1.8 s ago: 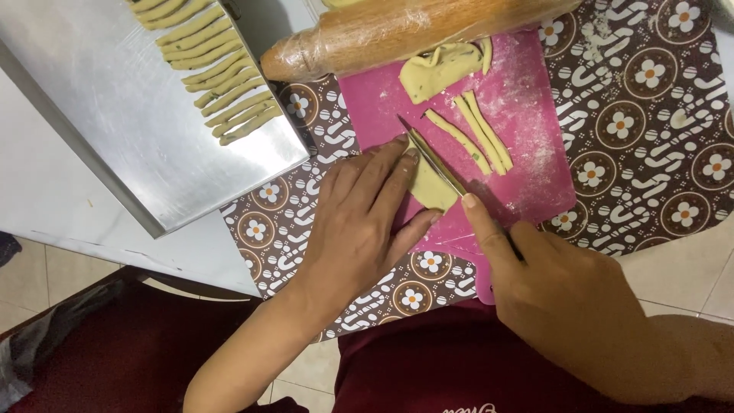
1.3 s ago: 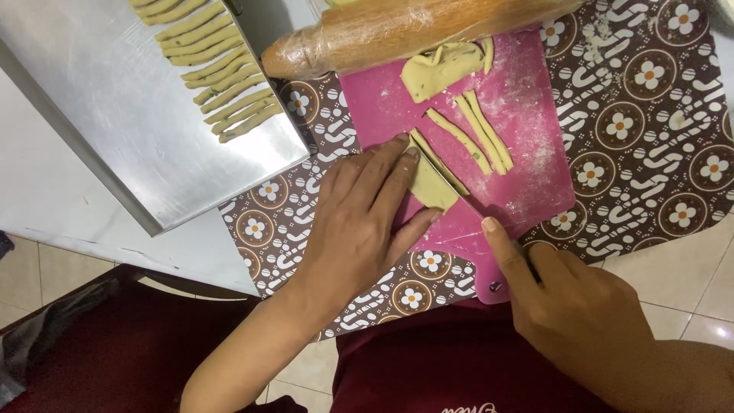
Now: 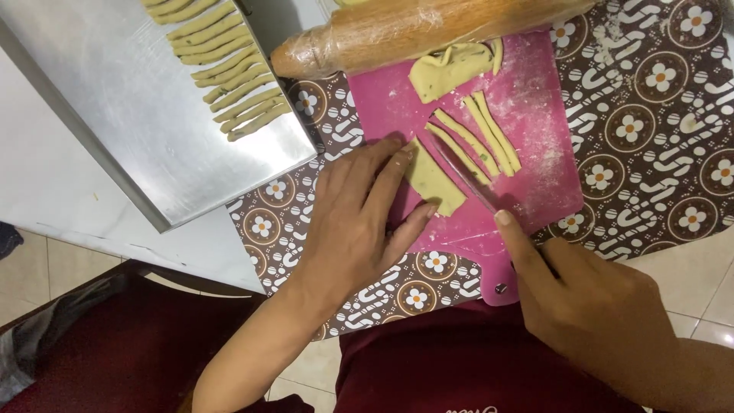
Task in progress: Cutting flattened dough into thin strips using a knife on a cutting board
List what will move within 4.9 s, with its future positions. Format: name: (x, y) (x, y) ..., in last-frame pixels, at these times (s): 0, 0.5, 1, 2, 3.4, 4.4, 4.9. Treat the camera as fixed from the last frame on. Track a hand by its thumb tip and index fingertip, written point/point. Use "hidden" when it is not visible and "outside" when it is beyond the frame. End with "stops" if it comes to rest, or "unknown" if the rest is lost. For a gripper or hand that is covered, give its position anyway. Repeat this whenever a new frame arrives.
small kitchen knife: (484, 201) (474, 192) (473, 198) (473, 197) (461, 194) stops
left hand: (439, 207)/(410, 152) (415, 196)/(400, 156) (432, 208)/(404, 150) (426, 196)/(402, 149) (432, 196)/(413, 152) (431, 194)/(412, 153) (439, 204)/(417, 156)
right hand: (535, 256)/(504, 215) (522, 248)/(490, 204) (526, 250)/(490, 207) (521, 253)/(491, 205) (510, 254)/(474, 207) (500, 256)/(473, 212) (503, 246)/(473, 207)

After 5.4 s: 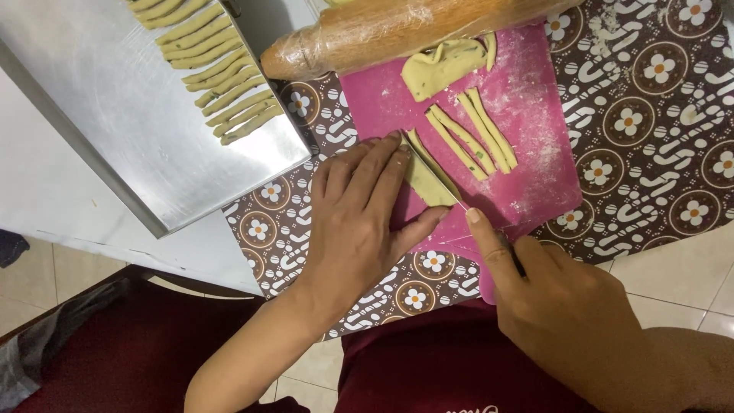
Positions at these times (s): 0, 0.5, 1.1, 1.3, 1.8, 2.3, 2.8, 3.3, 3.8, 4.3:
small kitchen knife: (461, 201) (459, 188) (470, 213) (470, 212) (471, 212) (479, 211) (482, 204) (485, 199) (471, 202) (463, 192)
thin dough strip: (434, 164) (434, 164) (434, 164) (434, 164) (434, 164) (430, 152) (431, 152) (448, 140) stops
left hand: (449, 212)/(407, 150) (444, 210)/(406, 153) (444, 211)/(405, 150) (444, 211)/(406, 149) (445, 211)/(407, 149) (441, 207)/(402, 149) (443, 210)/(403, 149) (421, 199)/(400, 142) (401, 181)/(387, 151) (395, 182)/(385, 149)
right hand: (512, 258)/(474, 215) (498, 250)/(476, 201) (520, 267)/(483, 225) (525, 268)/(486, 223) (527, 268)/(486, 224) (532, 260)/(492, 222) (536, 247)/(495, 210) (534, 251)/(500, 210) (519, 257)/(489, 213) (517, 249)/(482, 204)

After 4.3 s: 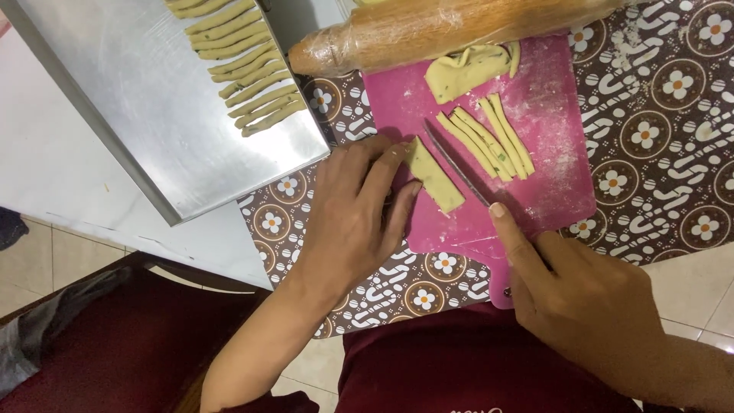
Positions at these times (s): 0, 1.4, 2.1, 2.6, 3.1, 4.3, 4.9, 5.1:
small kitchen knife: (479, 195) (461, 201) (457, 195) (458, 197) (459, 196) (473, 210) stops
left hand: (415, 181)/(408, 148) (449, 203)/(420, 158) (443, 200)/(419, 157) (441, 199)/(416, 159) (441, 198)/(416, 157) (455, 209)/(418, 155) stops
right hand: (530, 254)/(498, 208) (519, 273)/(476, 215) (512, 257)/(471, 208) (513, 266)/(474, 210) (515, 246)/(472, 207) (501, 268)/(488, 225) (503, 262)/(485, 224) (496, 266)/(486, 224)

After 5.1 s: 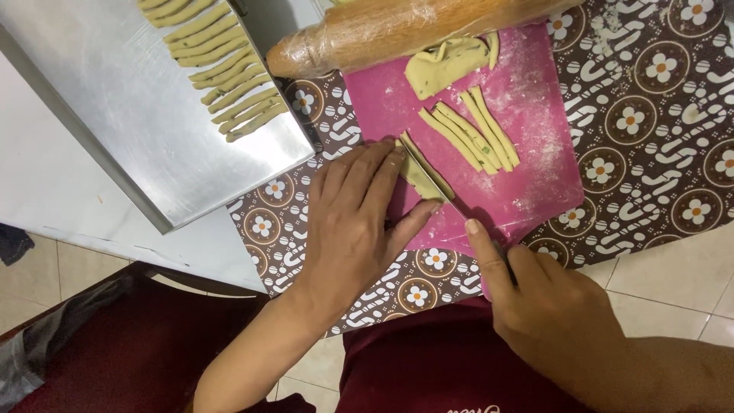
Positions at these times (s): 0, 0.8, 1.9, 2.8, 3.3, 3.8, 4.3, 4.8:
small kitchen knife: (460, 208) (460, 205) (472, 196) (450, 198) (460, 191) (448, 203) stops
left hand: (439, 205)/(402, 154) (438, 206)/(401, 156) (415, 187)/(407, 154) (413, 191)/(390, 159) (411, 190)/(395, 158) (411, 188)/(395, 159) (414, 188)/(396, 159) (417, 189)/(397, 160)
right hand: (485, 261)/(474, 220) (493, 254)/(476, 214) (522, 257)/(487, 208) (495, 242)/(467, 205) (508, 244)/(474, 203) (501, 248)/(464, 214) (506, 253)/(462, 217) (504, 259)/(457, 215)

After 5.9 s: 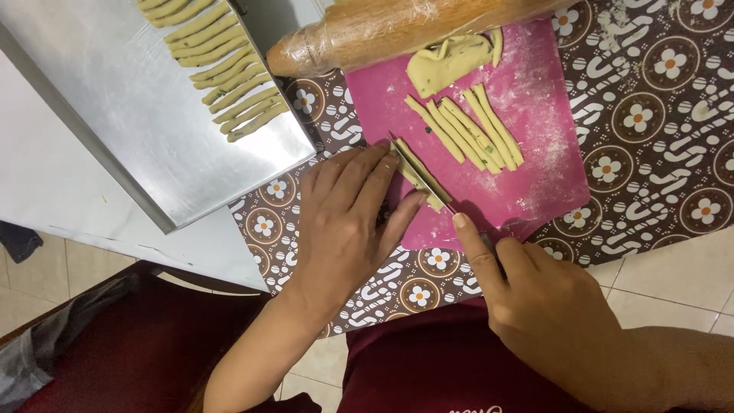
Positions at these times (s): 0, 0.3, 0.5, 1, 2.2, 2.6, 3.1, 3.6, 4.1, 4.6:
small kitchen knife: (447, 206) (440, 193) (445, 198) (467, 211) (502, 240) (499, 237) (482, 194) (505, 227) (477, 229) (471, 213)
thin dough strip: (423, 170) (423, 170) (423, 170) (423, 170) (423, 170) (423, 170) (440, 145) stops
left hand: (426, 195)/(397, 161) (426, 195)/(397, 161) (423, 193)/(396, 160) (421, 191)/(393, 160) (423, 190)/(396, 157) (422, 191)/(394, 159) (417, 189)/(394, 159) (421, 189)/(391, 155) (399, 171)/(392, 148) (401, 178)/(392, 151)
right hand: (506, 258)/(461, 215) (503, 250)/(453, 205) (509, 249)/(460, 208) (527, 259)/(481, 223) (572, 297)/(517, 254) (567, 287)/(514, 251) (532, 244)/(497, 205) (555, 279)/(521, 238) (512, 272)/(486, 236) (504, 265)/(486, 223)

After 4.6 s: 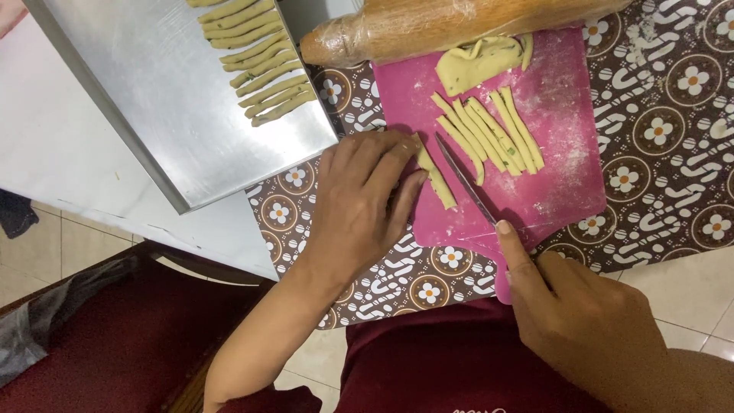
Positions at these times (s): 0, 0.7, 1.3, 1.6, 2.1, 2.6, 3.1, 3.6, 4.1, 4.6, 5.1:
small kitchen knife: (489, 213) (475, 202) (485, 198) (473, 202) (463, 205) (463, 207) (460, 205) (461, 205) (461, 200) (468, 212) (471, 214)
left hand: (425, 174)/(419, 145) (435, 182)/(428, 161) (432, 187)/(424, 169) (434, 184)/(423, 155) (436, 184)/(423, 159) (441, 185)/(425, 160) (442, 185)/(427, 161) stops
right hand: (517, 267)/(503, 224) (509, 248)/(484, 211) (508, 249)/(498, 204) (505, 250)/(485, 212) (499, 256)/(474, 218) (506, 265)/(471, 218) (508, 289)/(469, 215) (508, 282)/(468, 216) (507, 259)/(470, 210) (516, 272)/(479, 226) (528, 273)/(484, 228)

